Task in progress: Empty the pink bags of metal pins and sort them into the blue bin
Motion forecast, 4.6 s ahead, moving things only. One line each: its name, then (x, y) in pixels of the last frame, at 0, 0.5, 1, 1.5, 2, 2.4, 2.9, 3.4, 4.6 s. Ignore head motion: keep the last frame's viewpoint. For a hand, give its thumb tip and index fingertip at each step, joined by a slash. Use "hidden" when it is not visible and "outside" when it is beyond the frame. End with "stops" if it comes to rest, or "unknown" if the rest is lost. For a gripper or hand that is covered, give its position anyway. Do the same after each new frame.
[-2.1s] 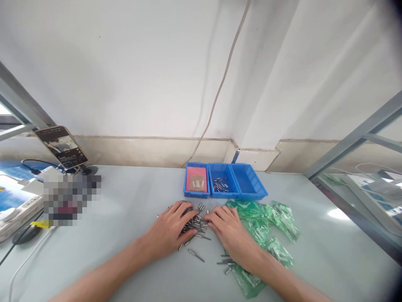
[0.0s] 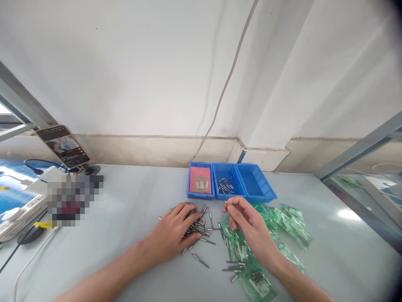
metal pin: (227, 204) (224, 206) (228, 201) (224, 213) (228, 208) (232, 206) (228, 205) (224, 208) hidden
right hand: (230, 203)/(228, 210) (227, 206)/(226, 213) (231, 203)/(227, 205) (225, 213)/(230, 218) (232, 207)/(228, 210) (232, 207)/(234, 211) (230, 206)/(225, 210) (224, 210)/(227, 215) (217, 224)/(217, 231)

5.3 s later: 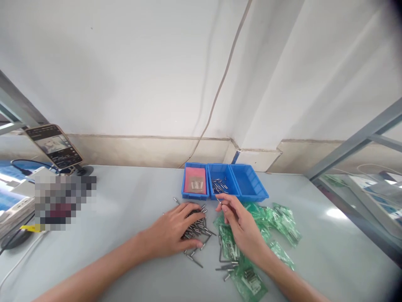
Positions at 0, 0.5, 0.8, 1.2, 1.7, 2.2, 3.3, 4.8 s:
metal pin: (219, 200) (217, 202) (217, 204) (223, 201) (216, 206) (218, 208) (225, 202) (216, 209)
left hand: (202, 245)/(207, 217) (181, 274)/(184, 214) (195, 281)/(197, 215) (207, 266)/(206, 214) (209, 257)/(212, 215) (210, 259)/(213, 214) (207, 244)/(207, 222) (206, 241)/(208, 220)
right hand: (224, 204)/(216, 198) (223, 206)/(215, 203) (222, 208)/(215, 205) (226, 204)/(221, 202) (219, 205)/(214, 205) (221, 207)/(217, 206) (226, 203)/(223, 206) (215, 211)/(221, 215)

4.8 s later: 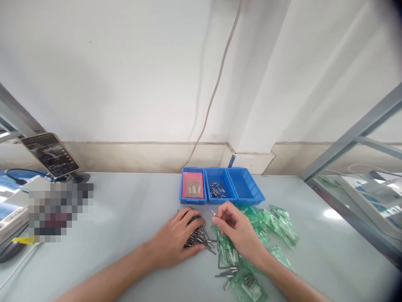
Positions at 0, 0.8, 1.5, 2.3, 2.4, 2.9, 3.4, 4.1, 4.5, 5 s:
metal pin: (214, 213) (219, 202) (216, 209) (224, 202) (223, 203) (222, 201) (221, 202) (219, 204) stops
right hand: (213, 215)/(219, 220) (221, 206)/(217, 211) (221, 210)/(221, 216) (224, 205)/(226, 211) (223, 207)/(226, 212) (223, 206)/(223, 211) (222, 207)/(220, 210) stops

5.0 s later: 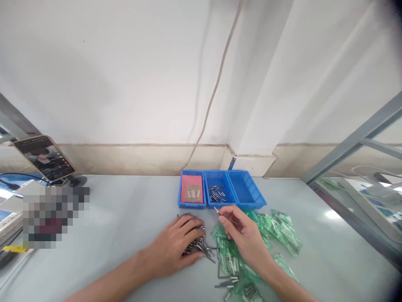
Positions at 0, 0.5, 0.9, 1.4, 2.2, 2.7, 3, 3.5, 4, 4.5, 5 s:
metal pin: hidden hidden hidden hidden hidden hidden (207, 229) (215, 220) (216, 220) (216, 219) (218, 225)
pile of loose metal pins: (195, 243) (195, 243) (195, 243) (195, 243) (193, 235) stops
left hand: (203, 256)/(207, 236) (203, 257)/(207, 237) (203, 256)/(207, 237) (203, 254)/(207, 237) (199, 241)/(201, 229) (198, 241)/(198, 234) (198, 241)/(197, 236) (198, 240)/(197, 237) (199, 240)/(199, 234) (198, 239)/(197, 237) (198, 239)/(197, 238)
right hand: (221, 215)/(219, 217) (220, 216)/(218, 218) (223, 211)/(218, 215) (222, 212)/(225, 221) (208, 247)/(208, 237) (210, 236)/(210, 241) (211, 232)/(211, 235) (219, 224)/(215, 225) (219, 222)/(221, 227) (218, 221)/(219, 224) (219, 216)/(226, 228)

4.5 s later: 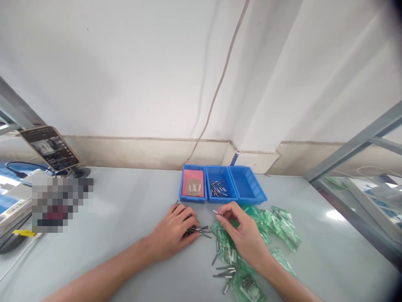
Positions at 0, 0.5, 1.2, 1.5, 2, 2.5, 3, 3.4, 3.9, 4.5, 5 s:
metal pin: (216, 212) (219, 218) (221, 208) (219, 208) (220, 208) (218, 208) (225, 208) (220, 212) (222, 208) (219, 206) (225, 209)
right hand: (219, 214)/(220, 217) (220, 210)/(226, 222) (225, 207)/(226, 214) (223, 207)/(222, 214) (222, 208)/(221, 212) (222, 208)/(221, 216) (222, 208)/(227, 215) (219, 212)/(221, 217) (222, 210)/(222, 213) (222, 210)/(219, 214) (224, 209)/(228, 215)

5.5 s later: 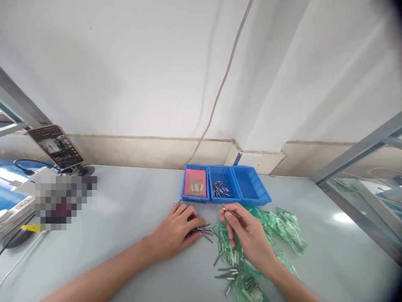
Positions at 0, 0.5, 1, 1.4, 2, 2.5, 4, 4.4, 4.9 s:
metal pin: hidden hidden hidden hidden (206, 231) (207, 230) (214, 214) (222, 211) (225, 209)
left hand: (200, 231)/(205, 225) (200, 231)/(206, 227) (201, 232)/(202, 231) stops
right hand: (226, 210)/(221, 213) (223, 213)/(224, 218) (229, 202)/(225, 198) (210, 237)/(211, 238) (213, 231)/(213, 238) (215, 230)/(214, 235) (222, 216)/(219, 218) (225, 212)/(222, 214) (228, 210)/(226, 213)

